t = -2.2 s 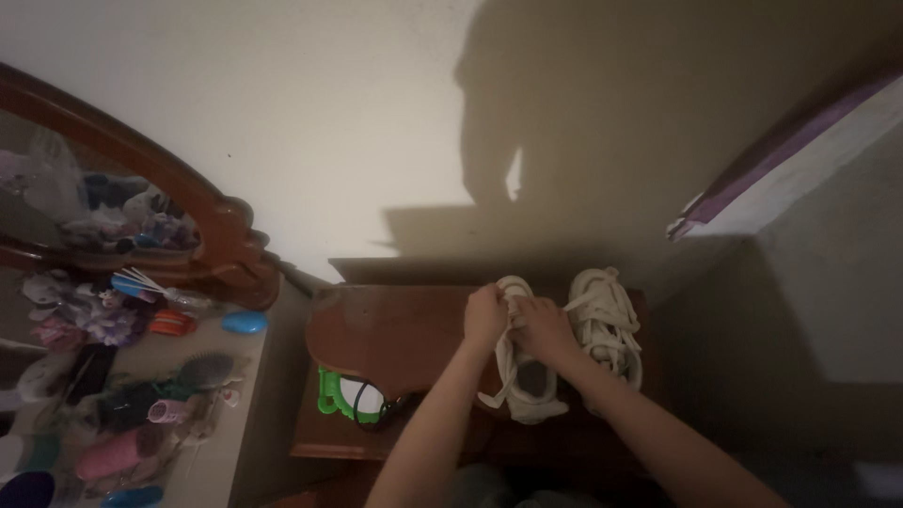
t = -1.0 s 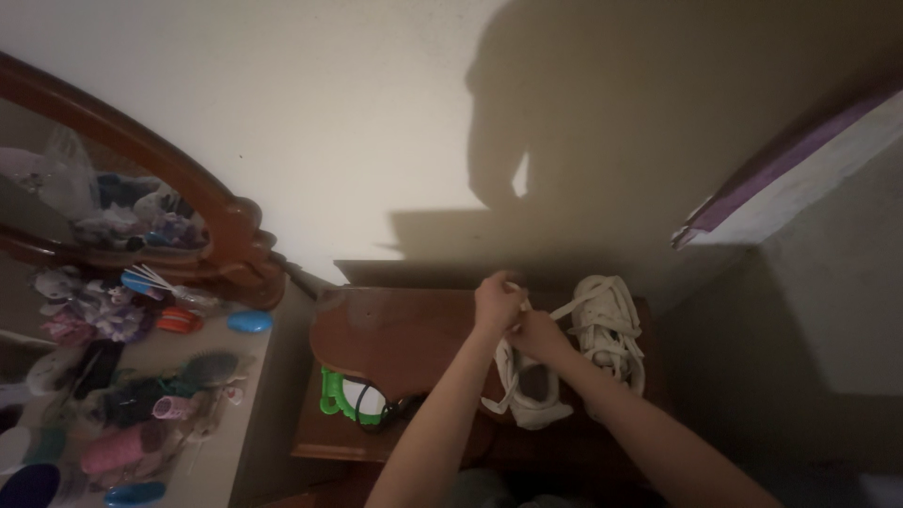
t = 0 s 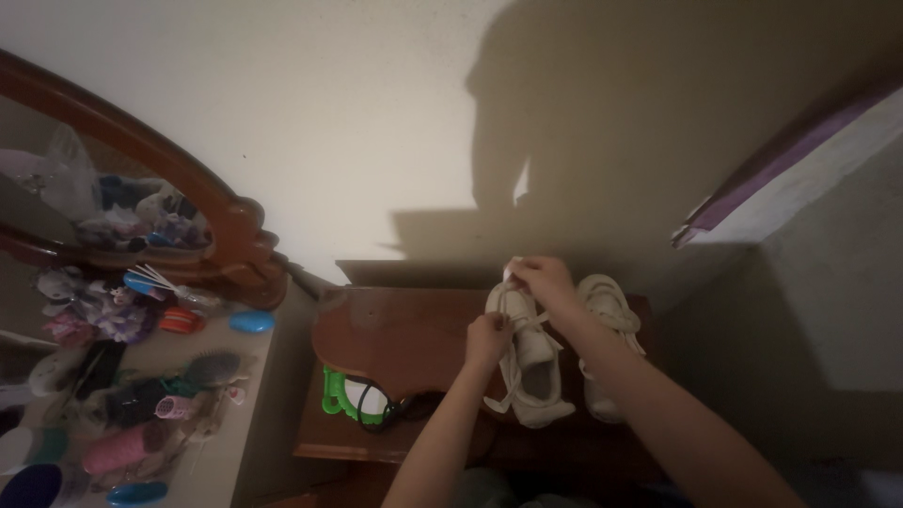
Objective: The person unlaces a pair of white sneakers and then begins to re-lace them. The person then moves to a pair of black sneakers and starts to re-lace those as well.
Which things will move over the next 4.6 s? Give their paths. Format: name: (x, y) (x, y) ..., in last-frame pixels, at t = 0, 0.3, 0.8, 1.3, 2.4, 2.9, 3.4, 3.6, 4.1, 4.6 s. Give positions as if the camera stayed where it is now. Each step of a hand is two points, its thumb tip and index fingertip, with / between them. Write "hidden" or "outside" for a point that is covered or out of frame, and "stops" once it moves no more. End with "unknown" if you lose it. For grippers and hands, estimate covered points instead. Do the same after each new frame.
white shoelace: (508, 279) (514, 273) (501, 267) (505, 250) (501, 288) (501, 276) (498, 254) (498, 234) (496, 245) (503, 267)
left hand: (510, 322)/(505, 316) (505, 310)/(503, 311) (505, 264)/(498, 263) (507, 213)/(502, 218) (489, 283)/(481, 271) (510, 333)/(501, 319) (513, 335)/(504, 323) (514, 331)/(504, 322) (504, 325)/(505, 326) (505, 311)/(505, 308)
right hand: (516, 265)/(510, 275) (526, 262)/(518, 272) (502, 308)/(504, 300) (502, 325)/(507, 316) (509, 302)/(513, 300) (504, 278)/(509, 273) (499, 248)/(505, 245) (503, 217)/(507, 211) (502, 232)/(505, 228) (514, 270)/(522, 263)

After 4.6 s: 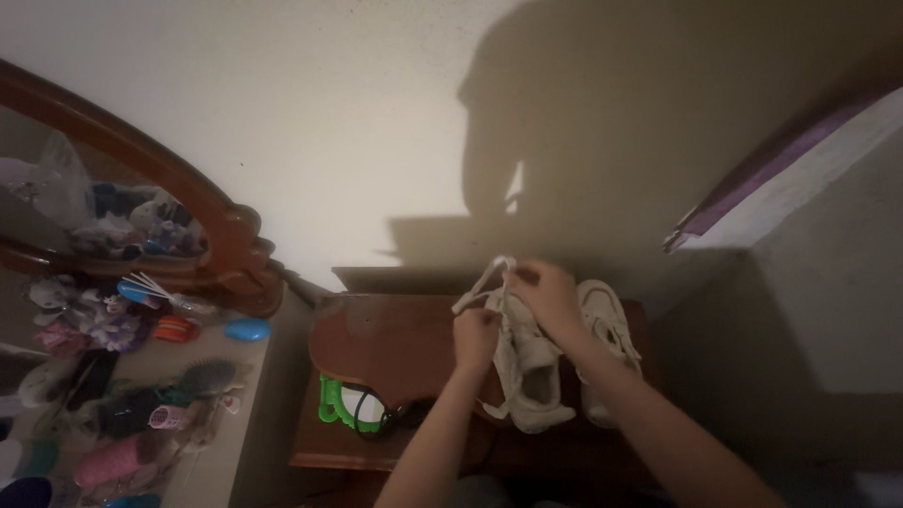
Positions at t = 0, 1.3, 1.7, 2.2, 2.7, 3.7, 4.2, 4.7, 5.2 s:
white shoelace: (494, 271) (522, 266) (497, 301) (478, 322) (457, 371) stops
white sneaker: (529, 363) (527, 372) (526, 368) (522, 369) (526, 371) stops
left hand: (497, 315)/(497, 312) (510, 246)/(516, 247) (484, 280)/(484, 279) (508, 339)/(504, 328) (523, 355)/(528, 347) (519, 350)/(520, 349) (520, 347)/(521, 342) (521, 347)/(521, 345) (527, 354)/(528, 352)
right hand: (504, 273)/(513, 266) (537, 336)/(542, 328) (536, 335)/(536, 325) (535, 336)/(534, 333) (529, 337)/(537, 333) (530, 340)/(529, 340) (535, 348)/(536, 347) (532, 341)/(537, 338) (537, 344)/(534, 338)

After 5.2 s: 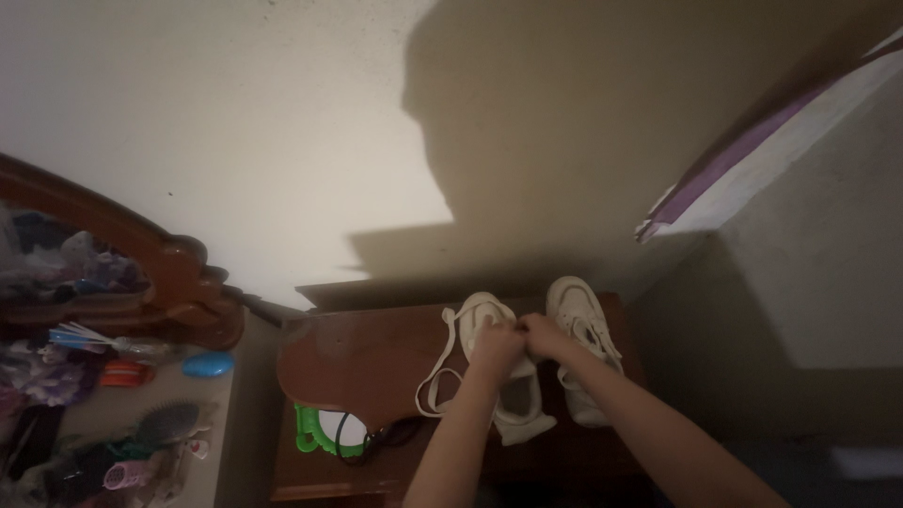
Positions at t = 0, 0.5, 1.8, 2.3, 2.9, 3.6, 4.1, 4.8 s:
left hand: (510, 346)/(511, 344) (506, 338)/(507, 333) (508, 344)/(510, 337) (507, 342)/(504, 333) (505, 342)/(501, 341) (500, 345)/(502, 338) (488, 340)/(487, 343) (496, 343)/(500, 333)

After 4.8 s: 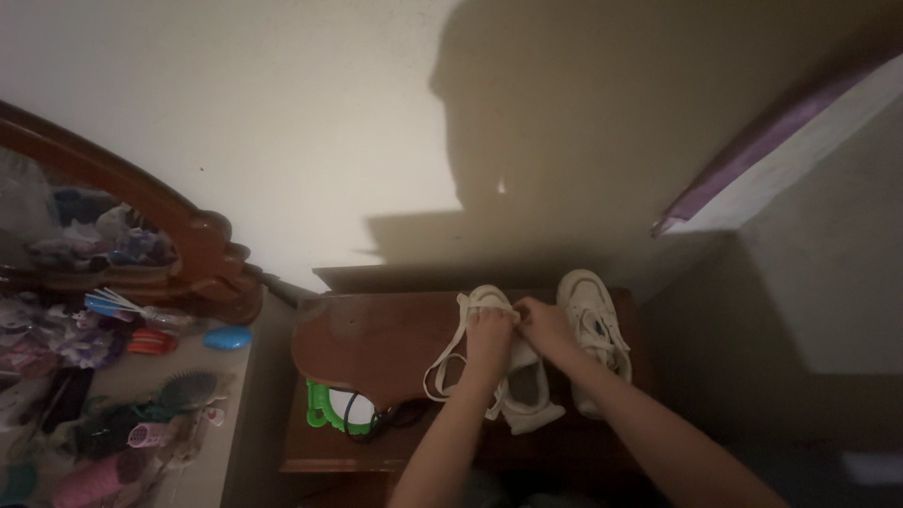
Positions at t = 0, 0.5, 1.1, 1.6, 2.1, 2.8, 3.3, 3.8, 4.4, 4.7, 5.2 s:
white shoelace: (447, 356) (437, 369) (442, 358) (441, 356) (456, 362) (444, 364) (449, 362) (460, 342) (454, 352) (458, 340) (490, 324)
left hand: (504, 332)/(509, 323) (479, 331)/(475, 326) (498, 324)/(500, 321) (507, 324)/(506, 321) (469, 331)/(472, 330) (509, 331)/(496, 323) (503, 326)/(502, 327) (452, 286)/(450, 284) (488, 323)/(491, 316) (508, 327)/(511, 321) (480, 308)/(478, 312)

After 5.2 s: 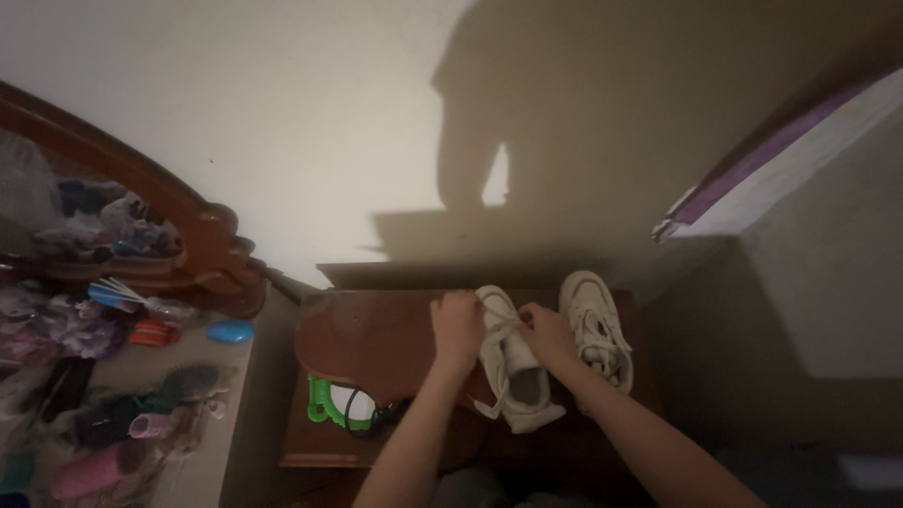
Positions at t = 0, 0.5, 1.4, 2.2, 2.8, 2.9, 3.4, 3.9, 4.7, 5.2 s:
white shoelace: (488, 323) (470, 333) (455, 335) (477, 324) (448, 332) (448, 334) (481, 323) (475, 324) (444, 331) (434, 326)
left hand: (479, 307)/(476, 311) (461, 294)/(459, 295) (502, 329)/(503, 326) (469, 295)/(466, 297) (503, 329)/(503, 327) (505, 327)/(508, 324) (468, 302)/(467, 301) (460, 305)/(461, 302) (499, 333)/(505, 325) (477, 327)/(480, 324)

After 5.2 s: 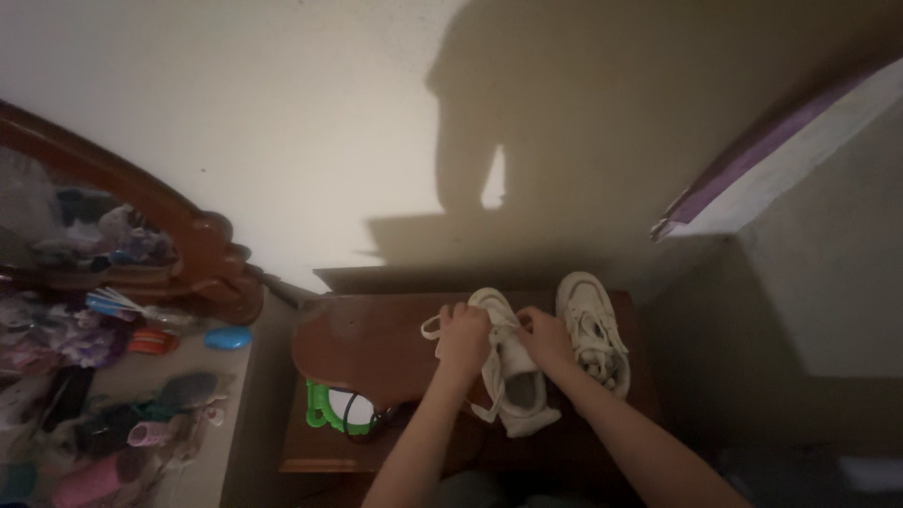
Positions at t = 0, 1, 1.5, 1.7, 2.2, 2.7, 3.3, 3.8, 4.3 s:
white shoelace: (436, 327) (422, 337) (435, 339) (433, 338) (426, 329) (439, 326) (434, 332) (437, 348) (435, 349)
left hand: (478, 328)/(481, 325) (471, 334)/(464, 317) (504, 329)/(505, 325) (499, 328)/(497, 331) (480, 306)/(477, 305) (430, 264)/(426, 266) (477, 343)/(461, 334) (504, 374)/(481, 352) (507, 375)/(480, 350)

